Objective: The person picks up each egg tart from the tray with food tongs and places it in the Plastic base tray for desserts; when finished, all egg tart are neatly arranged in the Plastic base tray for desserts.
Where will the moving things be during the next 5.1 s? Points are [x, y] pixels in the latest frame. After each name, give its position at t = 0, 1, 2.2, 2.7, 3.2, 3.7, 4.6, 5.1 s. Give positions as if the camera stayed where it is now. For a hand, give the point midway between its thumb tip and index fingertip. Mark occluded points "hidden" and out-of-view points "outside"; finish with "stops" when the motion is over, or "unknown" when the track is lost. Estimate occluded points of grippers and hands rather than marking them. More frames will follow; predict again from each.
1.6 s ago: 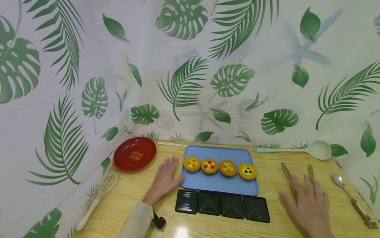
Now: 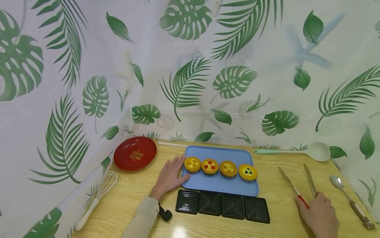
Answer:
metal food tongs with red handles: [303, 188] [270, 188] [262, 184] [262, 184] [263, 182] [260, 182] [213, 203] [206, 208]
egg tart with dark blueberries: [248, 172] [248, 172] [248, 172] [247, 172] [249, 168] [243, 168] [198, 194] [188, 199]
right hand: [302, 192] [275, 187] [264, 186] [264, 185] [265, 183] [261, 182] [223, 200] [214, 205]

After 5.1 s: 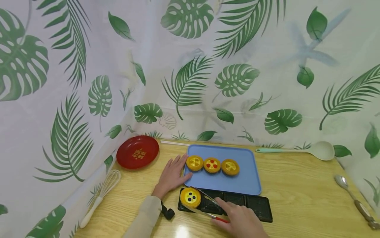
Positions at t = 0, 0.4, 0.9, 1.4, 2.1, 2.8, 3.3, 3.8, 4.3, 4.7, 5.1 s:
metal food tongs with red handles: [208, 206] [206, 206] [206, 207] [206, 204] [227, 185] [244, 179] [244, 179] [244, 179] [246, 179] [247, 181] [244, 184]
right hand: [216, 204] [214, 203] [215, 203] [216, 201] [235, 184] [251, 178] [250, 179] [249, 177] [251, 178] [251, 180] [249, 183]

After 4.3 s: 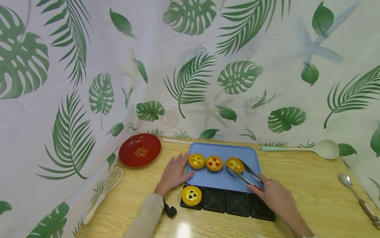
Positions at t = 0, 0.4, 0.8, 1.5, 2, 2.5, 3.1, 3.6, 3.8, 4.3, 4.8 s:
metal food tongs with red handles: [249, 178] [249, 180] [247, 183] [237, 200] [234, 206] [234, 205] [237, 197] [239, 180] [239, 178] [237, 175] [230, 172]
darker egg tart with yellow fruit: [235, 165] [234, 168] [230, 171] [219, 189] [215, 196] stops
right hand: [254, 176] [254, 179] [252, 181] [244, 196] [241, 202] [240, 202] [244, 194] [247, 181] [247, 179] [244, 174] [238, 170]

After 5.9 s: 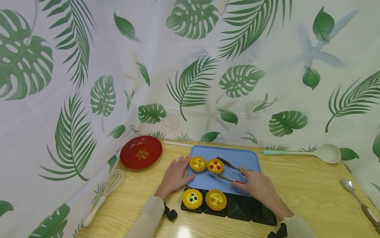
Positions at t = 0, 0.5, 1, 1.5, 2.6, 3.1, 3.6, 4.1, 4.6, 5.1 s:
metal food tongs with red handles: [228, 173] [229, 172] [229, 173] [231, 173] [253, 191] [260, 209] [260, 216] [260, 216] [261, 210] [252, 188]
egg tart with red berries: [216, 166] [216, 166] [216, 166] [218, 165] [234, 180] [240, 197] [239, 203] stops
right hand: [237, 173] [237, 171] [237, 174] [239, 173] [258, 191] [267, 206] [264, 212] [265, 214] [266, 207] [260, 191]

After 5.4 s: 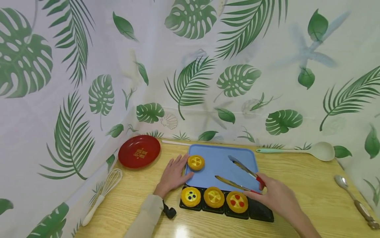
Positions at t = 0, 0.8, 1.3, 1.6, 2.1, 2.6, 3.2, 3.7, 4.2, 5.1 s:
metal food tongs with red handles: [242, 178] [221, 166] [213, 165] [212, 165] [211, 167] [211, 166] [219, 165] [239, 170] [264, 185] [288, 224]
egg tart with yellow fruit: [196, 163] [196, 163] [196, 163] [196, 163] [196, 162] [197, 162] [203, 158] [222, 162] [245, 172] [266, 202]
right hand: [251, 184] [230, 169] [223, 165] [221, 164] [221, 166] [221, 168] [227, 164] [246, 171] [268, 185] [291, 226]

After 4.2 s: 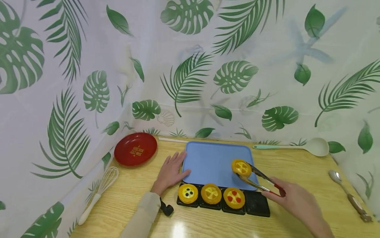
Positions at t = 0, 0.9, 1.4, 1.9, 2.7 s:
metal food tongs with red handles: [261, 180] [284, 218] [284, 219] [284, 219] [287, 212]
egg tart with yellow fruit: [242, 168] [262, 197] [261, 198] [261, 200] [258, 200]
right hand: [264, 181] [287, 221] unknown

